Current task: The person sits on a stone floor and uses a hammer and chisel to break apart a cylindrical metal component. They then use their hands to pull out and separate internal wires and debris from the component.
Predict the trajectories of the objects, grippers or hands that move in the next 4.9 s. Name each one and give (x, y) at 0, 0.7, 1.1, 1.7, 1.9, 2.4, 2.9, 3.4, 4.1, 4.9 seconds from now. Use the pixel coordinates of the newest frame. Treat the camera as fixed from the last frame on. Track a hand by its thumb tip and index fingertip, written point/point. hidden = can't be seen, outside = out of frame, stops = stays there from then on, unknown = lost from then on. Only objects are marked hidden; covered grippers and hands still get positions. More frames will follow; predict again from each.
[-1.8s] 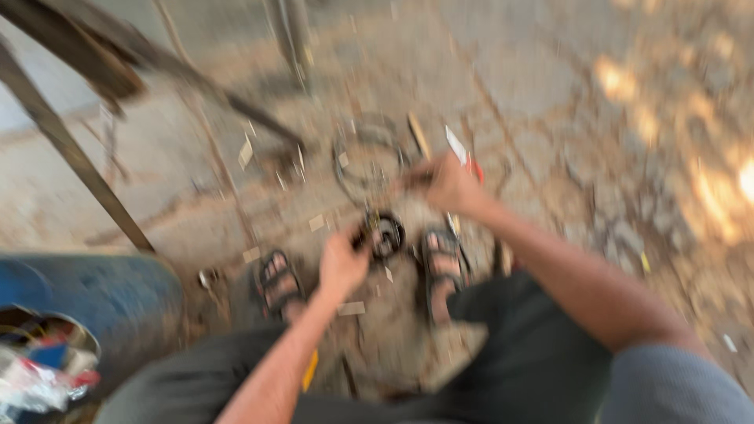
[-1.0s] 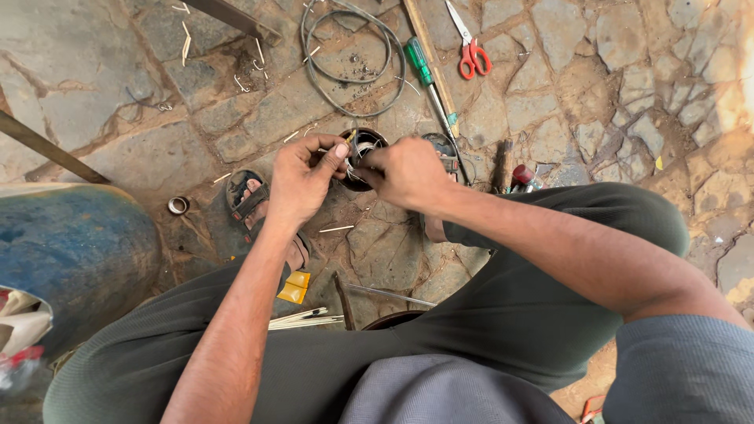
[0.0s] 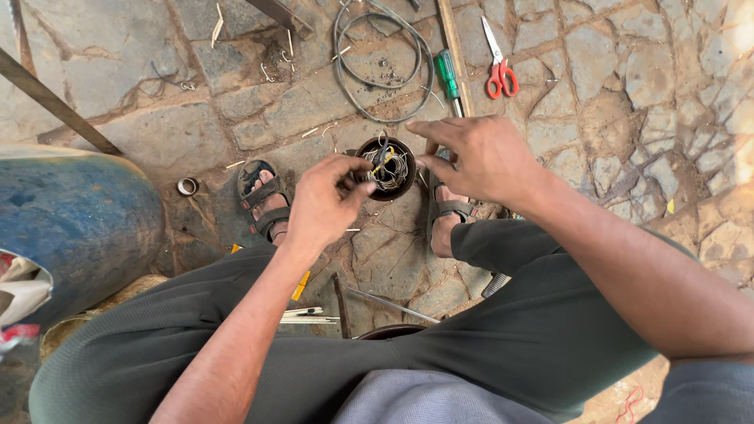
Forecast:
wire coil bundle with yellow-taped lead: (385, 166) (379, 165) (379, 159) (384, 158) (388, 156) (392, 147) (391, 142) (388, 146) (379, 169) (374, 176)
left hand: (370, 186)/(366, 166) (370, 184)/(360, 142) (367, 173)/(368, 131) (361, 168)/(359, 143) (363, 166)/(364, 156) (377, 168)/(363, 152) (373, 162)/(365, 141) (369, 151)/(355, 138) (346, 201)/(340, 171) (356, 181)/(355, 176)
right hand: (424, 166)/(415, 130) (395, 169)/(395, 141) (392, 162)/(397, 138) (384, 153)/(370, 132) (379, 149)/(378, 131) (399, 134)/(376, 119) (395, 129)/(377, 114) (393, 140)/(395, 113) (399, 202)/(401, 183) (390, 208)/(393, 195)

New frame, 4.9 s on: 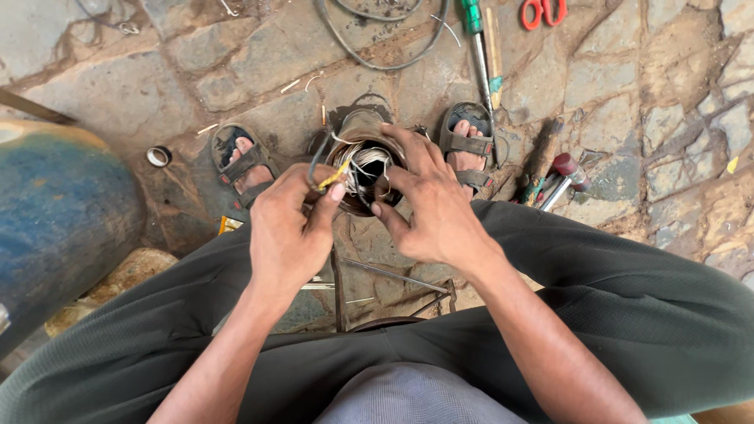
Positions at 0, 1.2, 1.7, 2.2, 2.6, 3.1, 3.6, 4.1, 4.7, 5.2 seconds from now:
wire coil bundle with yellow-taped lead: (363, 171) (371, 154) (373, 151) (370, 150) (371, 142) (375, 137) (379, 127) (368, 131) (358, 134) (358, 155)
left hand: (337, 186)/(336, 178) (350, 159)/(340, 149) (386, 182)/(360, 163) (341, 135)/(340, 119) (350, 121)/(336, 115) (361, 155)/(355, 106) (352, 144)/(343, 107) (357, 148)/(343, 105) (357, 162)/(334, 141) (347, 181)/(339, 140)
right hand: (383, 212)/(388, 194) (396, 155)/(376, 145) (396, 137)/(381, 114) (392, 148)/(397, 132) (400, 130)/(408, 111) (399, 156)/(397, 112) (380, 142)/(383, 121) (383, 148)/(379, 101) (375, 164)/(379, 105) (369, 188)/(365, 120)

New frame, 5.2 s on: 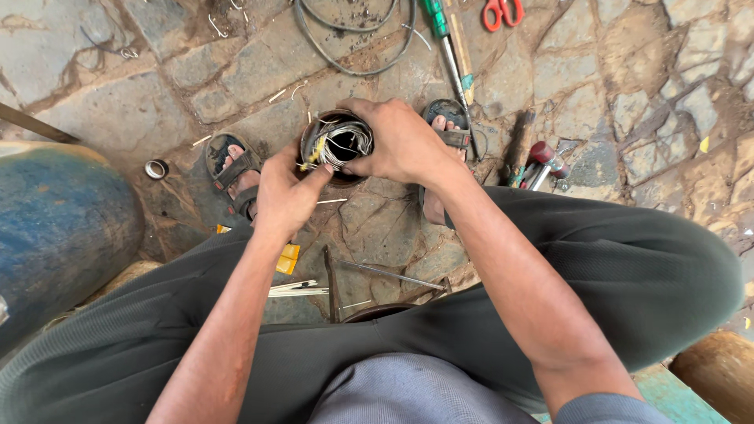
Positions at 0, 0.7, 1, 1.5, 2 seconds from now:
wire coil bundle with yellow-taped lead: (338, 145) (341, 154) (341, 157) (332, 154) (343, 180)
left hand: (329, 169)/(320, 132) (331, 186)/(308, 135) (330, 181)/(309, 134) (326, 183)/(320, 145) (286, 158)/(350, 141)
right hand: (349, 171)/(340, 108) (355, 175)/(344, 110) (349, 173)/(346, 109) (349, 175)/(345, 120) (358, 197)/(336, 139)

